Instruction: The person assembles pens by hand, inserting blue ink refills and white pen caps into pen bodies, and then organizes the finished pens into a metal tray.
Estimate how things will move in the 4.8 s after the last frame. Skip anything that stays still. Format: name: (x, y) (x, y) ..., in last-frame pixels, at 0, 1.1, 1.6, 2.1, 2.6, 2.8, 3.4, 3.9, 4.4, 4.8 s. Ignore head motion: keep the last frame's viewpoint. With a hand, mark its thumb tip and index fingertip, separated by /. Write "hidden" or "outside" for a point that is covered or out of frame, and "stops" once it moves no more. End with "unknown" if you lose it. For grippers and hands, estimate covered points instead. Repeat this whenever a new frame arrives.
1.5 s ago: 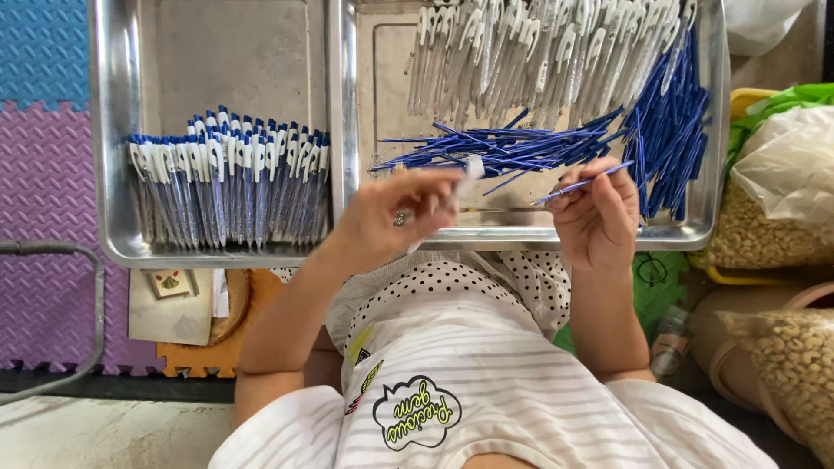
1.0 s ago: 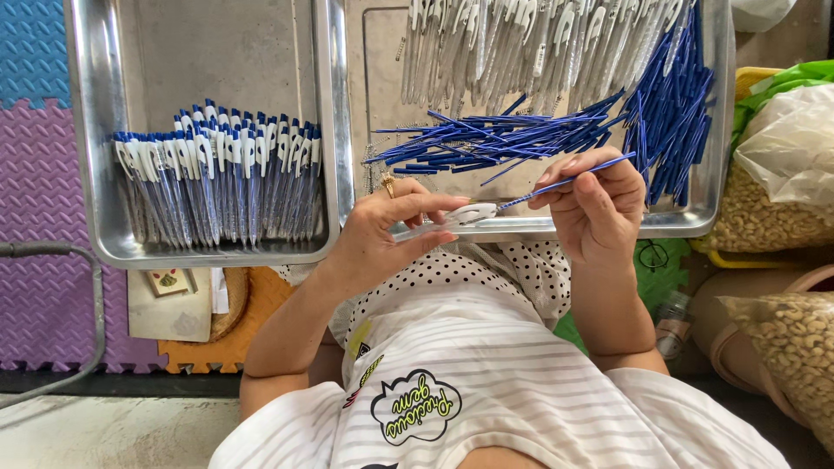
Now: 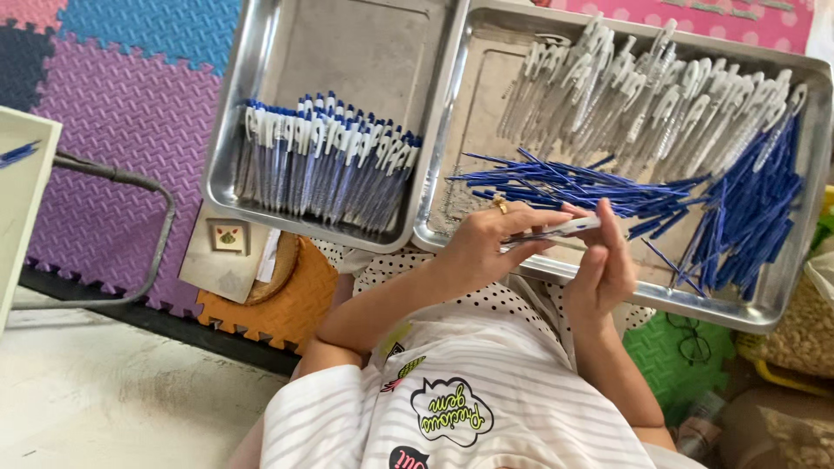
clear pen body with white clip: (547, 233) (540, 267) (547, 272) (512, 241) (425, 203) (428, 200) (454, 215) (495, 209) (488, 211) (506, 222)
blue pen plunger: hidden hidden hidden hidden hidden hidden (541, 199) (561, 244) (554, 254) (566, 237)
left hand: (549, 242)/(566, 214) (544, 278)/(560, 251) (548, 283)/(567, 255) (512, 257)/(518, 231) (426, 213)/(425, 189) (427, 210)/(429, 188) (445, 207)/(459, 184) (495, 225)/(501, 197) (524, 240)/(517, 207) (542, 259)/(536, 226)
right hand: (602, 250)/(603, 200) (568, 308)/(561, 295) (554, 286)/(549, 264) (564, 293)/(562, 267) (582, 219)/(575, 211) (552, 190)/(554, 184) (547, 195)/(548, 185) (564, 257)/(561, 246) (568, 275)/(567, 254) (588, 246)/(582, 243)

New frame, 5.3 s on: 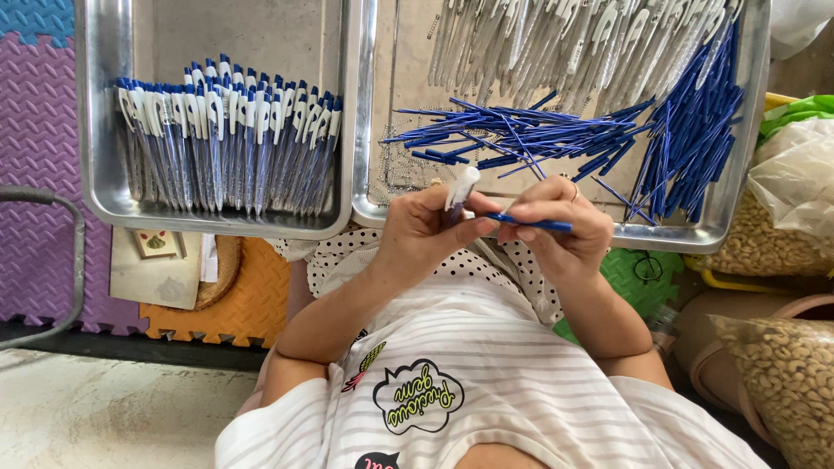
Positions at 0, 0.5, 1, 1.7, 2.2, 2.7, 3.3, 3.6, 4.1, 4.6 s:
clear pen body with white clip: (456, 199) (455, 213) (471, 227) (482, 222) (494, 205) (492, 205) (487, 194) (488, 202) (493, 202) (490, 187)
blue pen plunger: (529, 221) (538, 216) (553, 179) (530, 179) (531, 158) (522, 153) (514, 149) (526, 156) (522, 150) (518, 145)
left hand: (493, 226)/(493, 205) (495, 239)/(496, 208) (486, 236)/(509, 207) (492, 233)/(519, 227) (502, 232)/(534, 227) (502, 232)/(526, 178) (489, 208)/(509, 185) (499, 214)/(514, 206) (504, 211)/(521, 202) (492, 198)/(518, 186)
right hand: (519, 232)/(515, 215) (578, 219)/(561, 206) (603, 171)/(576, 156) (550, 167)/(530, 159) (546, 156)/(532, 102) (549, 192)/(525, 153) (476, 200)/(490, 131) (571, 125)/(468, 150) (524, 142)/(456, 155) (482, 190)/(518, 102)

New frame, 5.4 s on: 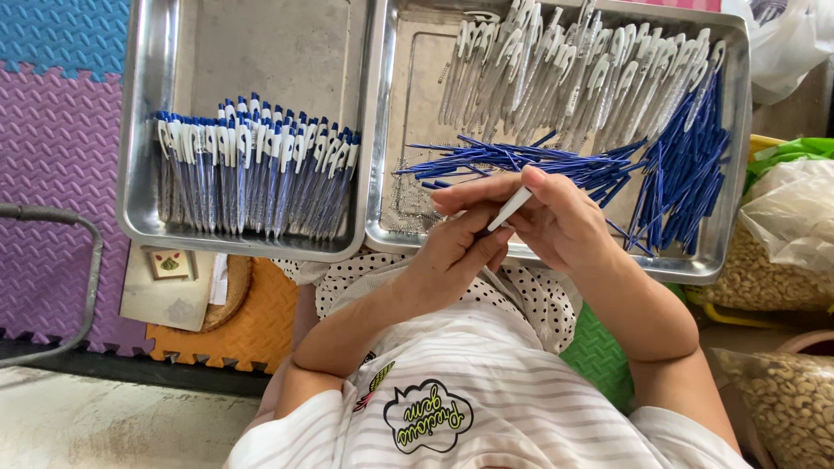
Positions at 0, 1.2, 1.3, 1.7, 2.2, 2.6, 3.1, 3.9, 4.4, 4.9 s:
clear pen body with white clip: (495, 224) (222, 154) (224, 161) (226, 167) (226, 167) hidden hidden hidden hidden hidden
thin blue ink refill: hidden hidden hidden hidden hidden (526, 186) (534, 185) (625, 211) (645, 210) (642, 209)
thin blue ink refill: hidden hidden hidden hidden hidden hidden hidden (446, 142) (462, 138) (450, 118)
left hand: (506, 231)/(511, 248) (224, 154)/(212, 137) (227, 164)/(208, 127) (230, 169)/(219, 139) (228, 174)/(229, 156) (124, 92)/(130, 85) (430, 179)/(433, 188) (414, 133)/(420, 130) (434, 146)/(439, 141) (415, 113)/(426, 102)
right hand: (537, 170)/(448, 192) (602, 210)/(603, 162) (596, 213)/(599, 164) (595, 214)/(593, 168) (593, 220)/(588, 181) (590, 218)/(591, 180) (540, 206)/(551, 193) (644, 202)/(643, 203) (669, 201)/(664, 206) (665, 199)/(659, 205)

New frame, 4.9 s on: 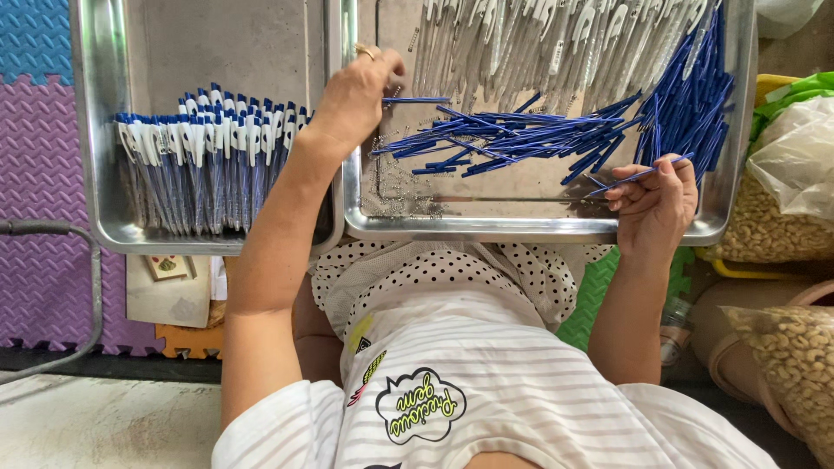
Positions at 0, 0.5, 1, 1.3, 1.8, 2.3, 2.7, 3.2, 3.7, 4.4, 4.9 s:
thin blue ink refill: (636, 177) (635, 177) (634, 191) (604, 217) (577, 222) (532, 216) (563, 207) (629, 175) (618, 176) (598, 180) (576, 191)
small metal spring: hidden hidden hidden (489, 244) (491, 246) hidden hidden hidden hidden hidden (514, 215)
clear pen body with white clip: hidden hidden hidden hidden hidden hidden hidden (434, 35) (430, 31) (448, 195) (455, 240)
left hand: (388, 92)/(397, 80) (410, 102)/(398, 94) (469, 209)/(473, 198) (491, 258)/(487, 238) (496, 259)/(487, 236) (499, 236)/(515, 223) (480, 192)/(474, 167) (418, 40)/outside (428, 30)/outside (461, 205)/(487, 187) (459, 256)/(490, 216)
right hand: (662, 164)/(656, 170) (659, 164)/(654, 169) (650, 188)/(650, 183) (618, 216)/(620, 208) (588, 222)/(595, 210) (539, 218)/(533, 212) (576, 199)/(569, 193) (641, 176)/(638, 172) (639, 176)/(633, 169) (619, 179)/(615, 169) (600, 190)/(596, 177)

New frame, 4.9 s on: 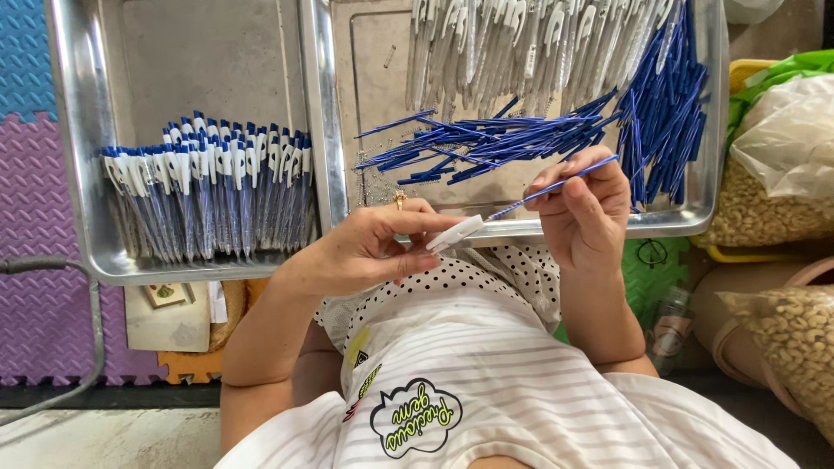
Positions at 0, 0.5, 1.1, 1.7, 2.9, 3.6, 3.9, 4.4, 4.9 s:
thin blue ink refill: (553, 186) (523, 193) hidden hidden hidden hidden hidden hidden hidden
clear pen body with white clip: (437, 244) (460, 235) (380, 215) (321, 211) (370, 213) (449, 244) (452, 247) (461, 242) (472, 242)
blue pen plunger: hidden hidden hidden (474, 172) (460, 179) (523, 186) (515, 185) stops
left hand: (440, 259)/(469, 218) (462, 253)/(485, 211) (388, 236)/(393, 206) (332, 225)/(316, 168) (377, 231)/(372, 173) (453, 266)/(463, 216) (460, 265)/(469, 217) (465, 263)/(477, 211) (470, 262)/(485, 212)
right hand: (577, 183)/(573, 171) (511, 200)/(519, 181) (540, 162)/(558, 105) (495, 163)/(491, 155) (466, 178)/(463, 154) (556, 173)/(559, 152) (541, 173)/(545, 151) (511, 173)/(515, 152) (514, 183)/(516, 161)

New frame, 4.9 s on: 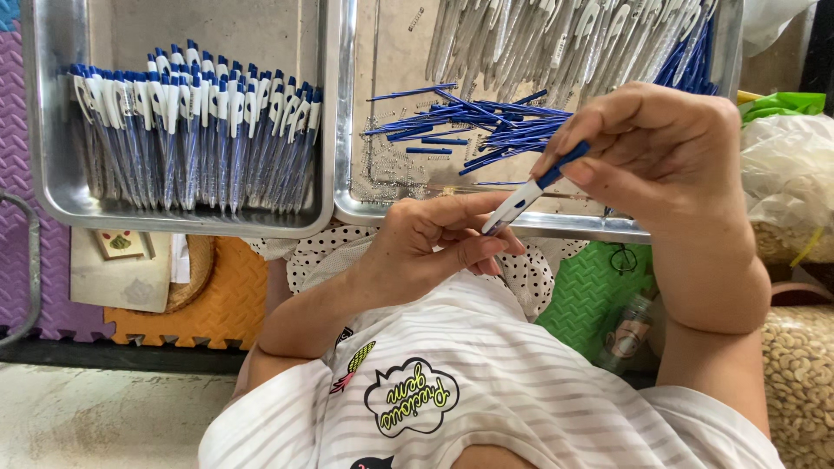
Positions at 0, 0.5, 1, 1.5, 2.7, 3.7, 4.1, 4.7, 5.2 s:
clear pen body with white clip: (494, 227) (508, 235) (510, 223) (512, 223) (510, 191) (512, 185) (499, 195) (514, 215) (519, 207)
blue pen plunger: (558, 168) (580, 194) (579, 178) (572, 177) (559, 146) (556, 142) (557, 154) (559, 171) (574, 152)
left hand: (494, 246)/(516, 197) (500, 261)/(527, 210) (510, 247)/(535, 200) (511, 246)/(538, 200) (503, 208)/(514, 160) (500, 208)/(515, 157) (499, 217)/(509, 160) (505, 246)/(527, 189) (500, 251)/(520, 184)
right hand: (560, 169)/(565, 147) (593, 199)/(578, 174) (618, 147)/(568, 156) (583, 161)/(569, 163) (503, 202)/(560, 97) (576, 122)/(464, 127) (538, 137)/(454, 126) (572, 158)/(468, 132) (597, 141)/(588, 128)

